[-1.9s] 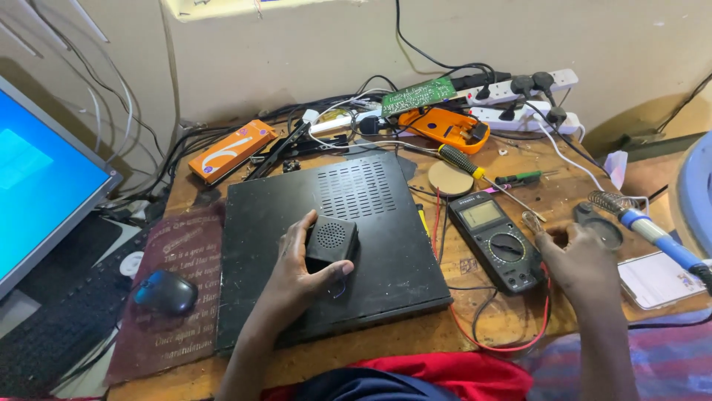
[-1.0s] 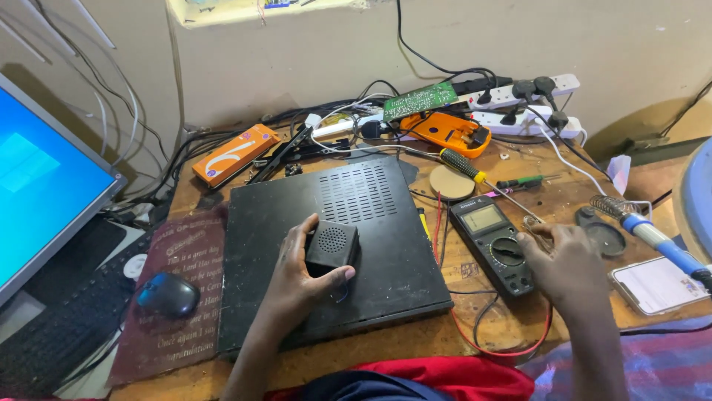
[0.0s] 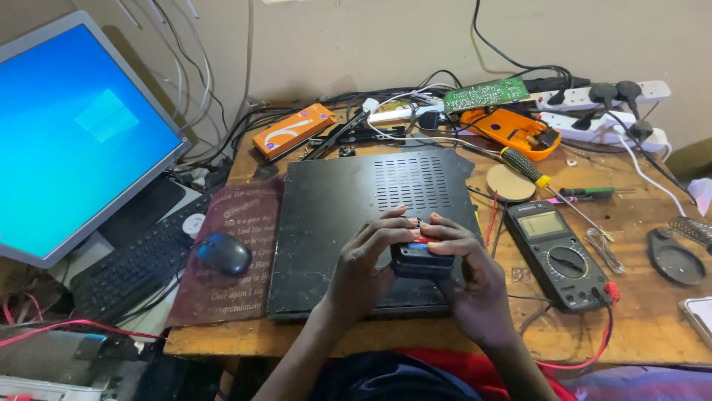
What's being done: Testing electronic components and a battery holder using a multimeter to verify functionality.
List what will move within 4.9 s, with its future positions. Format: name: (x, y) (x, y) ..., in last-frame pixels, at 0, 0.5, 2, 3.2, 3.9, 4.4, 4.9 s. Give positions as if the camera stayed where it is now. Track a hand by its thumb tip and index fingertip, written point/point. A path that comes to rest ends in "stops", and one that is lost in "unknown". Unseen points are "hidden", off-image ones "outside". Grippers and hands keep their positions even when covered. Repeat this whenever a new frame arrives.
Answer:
left hand: (416, 258)/(415, 235) (419, 266)/(403, 216) (419, 286)/(399, 223) (417, 284)/(399, 224) (418, 282)/(399, 219) (417, 282)/(398, 214) (417, 276)/(401, 212)
right hand: (424, 271)/(429, 249) (429, 271)/(433, 262) (431, 259)/(430, 219) (432, 259)/(431, 219) (435, 262)/(438, 219) stops

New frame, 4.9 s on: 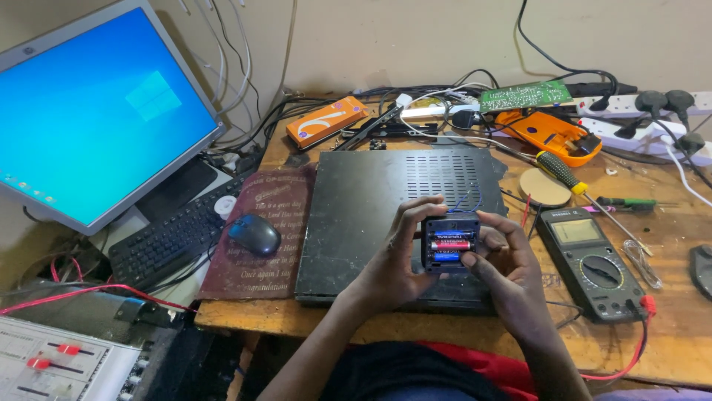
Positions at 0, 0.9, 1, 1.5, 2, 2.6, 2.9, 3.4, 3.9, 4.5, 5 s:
small black speaker box with battery compartment and blue wire: (451, 244) (454, 235) (456, 235) (456, 234) (456, 233) (450, 235) (449, 240) (450, 234) (455, 231) stops
left hand: (449, 273)/(441, 208) (458, 226)/(456, 207) (461, 216)/(461, 206) (459, 213)/(462, 205) (481, 209)/(480, 200) (431, 171)/(434, 168) (439, 170)/(432, 180) (427, 162)/(430, 168) (431, 171)/(440, 170) (434, 168)/(434, 171) (432, 189)/(443, 166)
right hand: (468, 260)/(478, 216) (464, 264)/(486, 224) (464, 264)/(487, 226) (465, 262)/(488, 226) (463, 262)/(484, 227) (463, 262)/(484, 227) (466, 263)/(481, 224) (466, 257)/(482, 220) (470, 253)/(488, 217) (473, 250)/(495, 215) (473, 249)/(494, 215)

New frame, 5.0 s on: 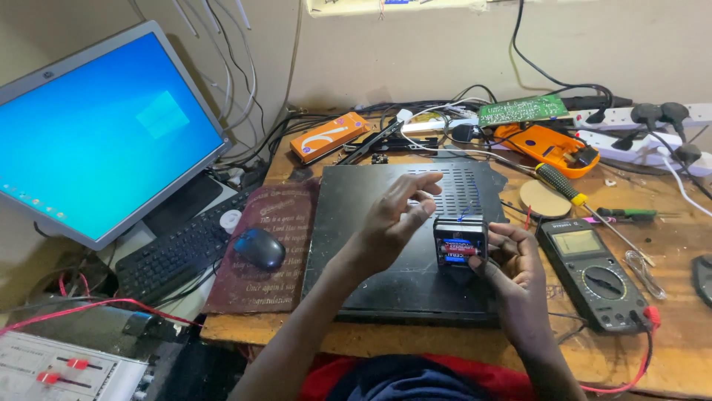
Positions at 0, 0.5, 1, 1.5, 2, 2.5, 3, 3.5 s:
small black speaker box with battery compartment and blue wire: (461, 242) (455, 237) (446, 244) (443, 237) (424, 241) (434, 250) (442, 242) (437, 247)
left hand: (430, 203)/(441, 180) (450, 249)/(455, 213) (445, 263)/(439, 221) (438, 253)/(429, 202) (435, 273)/(422, 210) (438, 282)/(420, 225) (448, 271)/(421, 221) (442, 276)/(410, 210)
right hand: (473, 260)/(492, 227) (468, 262)/(484, 233) (465, 265)/(472, 229) (469, 253)/(469, 231) (450, 270)/(439, 253) (447, 279)/(460, 224) (457, 264)/(466, 224) (456, 267)/(460, 230)

